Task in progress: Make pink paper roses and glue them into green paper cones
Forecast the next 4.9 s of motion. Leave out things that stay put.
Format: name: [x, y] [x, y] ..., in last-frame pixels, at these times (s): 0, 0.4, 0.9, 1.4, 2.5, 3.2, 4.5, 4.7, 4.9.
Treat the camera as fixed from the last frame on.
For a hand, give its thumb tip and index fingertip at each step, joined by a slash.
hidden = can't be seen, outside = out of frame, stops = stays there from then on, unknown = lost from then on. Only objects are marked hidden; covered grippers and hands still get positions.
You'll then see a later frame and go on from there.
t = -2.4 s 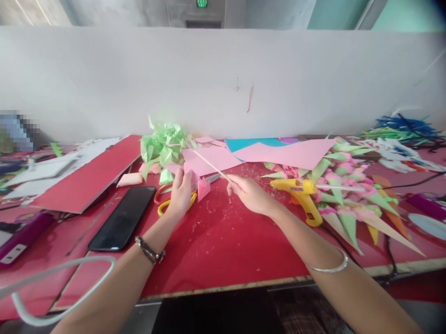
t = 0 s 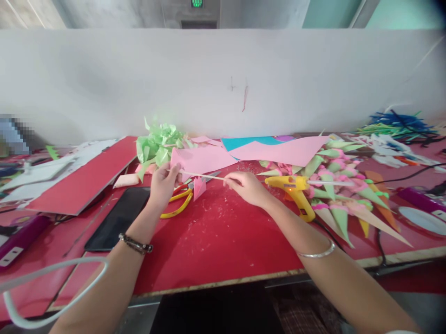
thin wooden stick: [212, 177] [208, 173] [207, 173] [207, 171] [207, 163] [220, 185] [225, 185] stops
pink paper petal: [176, 161] [172, 159] [174, 161] [171, 160] [165, 160] [192, 168] [217, 180] [216, 178] [213, 178]
left hand: [180, 164]/[182, 171] [176, 163]/[177, 170] [177, 165]/[177, 172] [174, 164]/[175, 169] [169, 163]/[167, 169] [193, 172]/[188, 181] [213, 185]/[212, 201] stops
right hand: [227, 180]/[224, 187] [229, 177]/[228, 183] [226, 176]/[225, 180] [230, 171]/[230, 174] [234, 167]/[231, 167] [218, 185]/[213, 186] [216, 185]/[211, 188] [216, 186]/[216, 195] [215, 186]/[217, 197]

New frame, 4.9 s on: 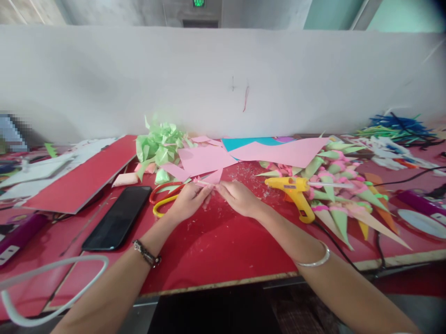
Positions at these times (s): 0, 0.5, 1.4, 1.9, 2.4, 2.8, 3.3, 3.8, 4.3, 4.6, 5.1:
thin wooden stick: [224, 188] [228, 191] [232, 191] [237, 189] [230, 191] [229, 193] [231, 196] [227, 192] [228, 196] stops
pink paper petal: [213, 178] [214, 181] [216, 183] [215, 183] [218, 180] [220, 185] [224, 189] [221, 188] [221, 191] [217, 192] [216, 190]
left hand: [212, 186]/[209, 202] [211, 186]/[209, 205] [205, 179]/[206, 198] [206, 178]/[207, 197] [210, 183]/[205, 198] [213, 189]/[203, 205] [215, 194]/[210, 205] [213, 186]/[210, 202] [212, 188]/[206, 206] [208, 182]/[204, 205] [205, 177]/[206, 202]
right hand: [215, 186]/[216, 197] [214, 190]/[212, 194] [215, 191]/[217, 194] [214, 188]/[217, 189] [216, 187]/[221, 200] [215, 192]/[223, 206] [216, 196]/[223, 209] [214, 193]/[210, 201] [212, 198]/[209, 205] [211, 194]/[202, 192] [212, 192]/[206, 193]

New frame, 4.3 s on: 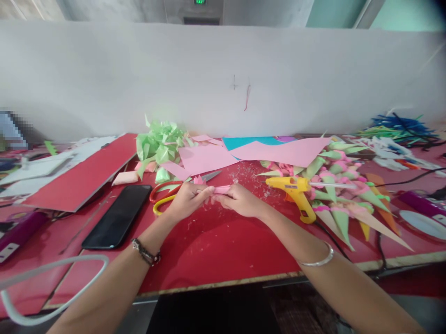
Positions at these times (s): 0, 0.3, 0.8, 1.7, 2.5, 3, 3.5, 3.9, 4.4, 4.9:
thin wooden stick: [229, 195] [230, 197] [230, 196] [232, 194] [228, 196] [228, 196] [226, 199] [234, 225] [239, 221] [235, 221]
pink paper petal: [222, 190] [218, 191] [216, 189] [219, 186] [217, 190] [216, 192] [214, 193] [216, 217] [214, 211] [212, 211]
left hand: [213, 187]/[207, 205] [209, 181]/[204, 204] [206, 176]/[206, 202] [209, 179]/[206, 201] [179, 183]/[181, 188] [141, 204]/[132, 184] [200, 204]/[206, 193] [206, 213]/[202, 233] [203, 203]/[211, 211] [202, 203]/[211, 207]
right hand: [213, 197]/[209, 205] [212, 193]/[203, 191] [213, 191]/[207, 192] [213, 192]/[210, 193] [214, 192]/[210, 195] [213, 194]/[212, 201] [206, 200]/[213, 215] [208, 223]/[219, 240] [205, 215]/[203, 224] [205, 215]/[203, 227]

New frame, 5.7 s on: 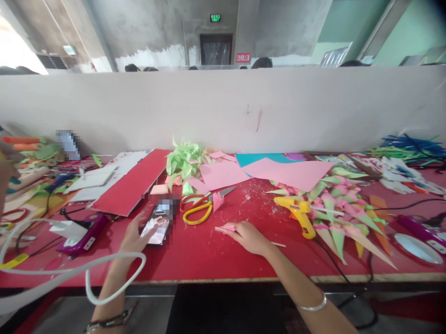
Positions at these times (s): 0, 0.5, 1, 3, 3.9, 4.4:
right hand: [225, 230]/[217, 226] [224, 230]/[217, 227] [225, 230]/[218, 228] [226, 230]/[220, 232] [223, 231]/[224, 243] [228, 232]/[225, 234]

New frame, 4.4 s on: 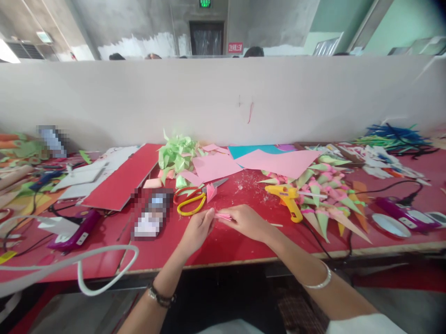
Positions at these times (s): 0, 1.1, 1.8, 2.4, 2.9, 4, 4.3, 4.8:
thin wooden stick: [245, 221] [262, 231] [266, 233] [265, 231] [265, 231] [237, 195] [235, 198] [242, 202]
pink paper petal: [224, 217] [243, 225] [246, 227] [245, 224] [246, 225] [226, 190] [224, 192] [223, 197]
right hand: [220, 219]/[218, 222] [241, 226]/[233, 221] [244, 227]/[235, 222] [245, 225]/[235, 219] [244, 225]/[235, 220] [221, 192]/[231, 206] [219, 195]/[229, 206] [224, 198]/[217, 195]

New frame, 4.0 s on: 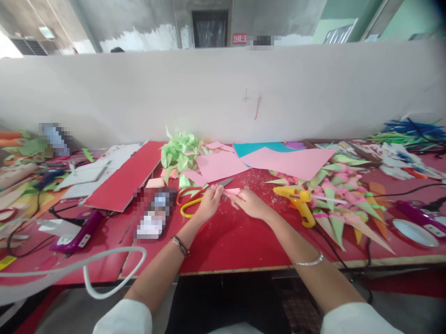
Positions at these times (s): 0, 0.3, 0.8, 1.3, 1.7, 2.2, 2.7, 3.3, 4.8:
pink paper petal: [233, 192] [230, 194] [229, 199] [230, 195] [229, 197] [229, 195] [227, 195] [226, 199] [237, 182]
left hand: [222, 186]/[223, 200] [222, 188]/[221, 203] [221, 188]/[218, 207] [222, 190]/[221, 204] [221, 190]/[216, 207] [222, 193]/[218, 203] [222, 190]/[217, 205] [223, 192]/[217, 205] [219, 196]/[214, 187]
right hand: [227, 195]/[238, 209] [225, 197]/[235, 209] [229, 200]/[222, 196] [226, 197]/[223, 206] [226, 200]/[221, 197] [225, 197]/[219, 198] [228, 198]/[224, 195] [224, 200]/[227, 206] [235, 193]/[243, 171]

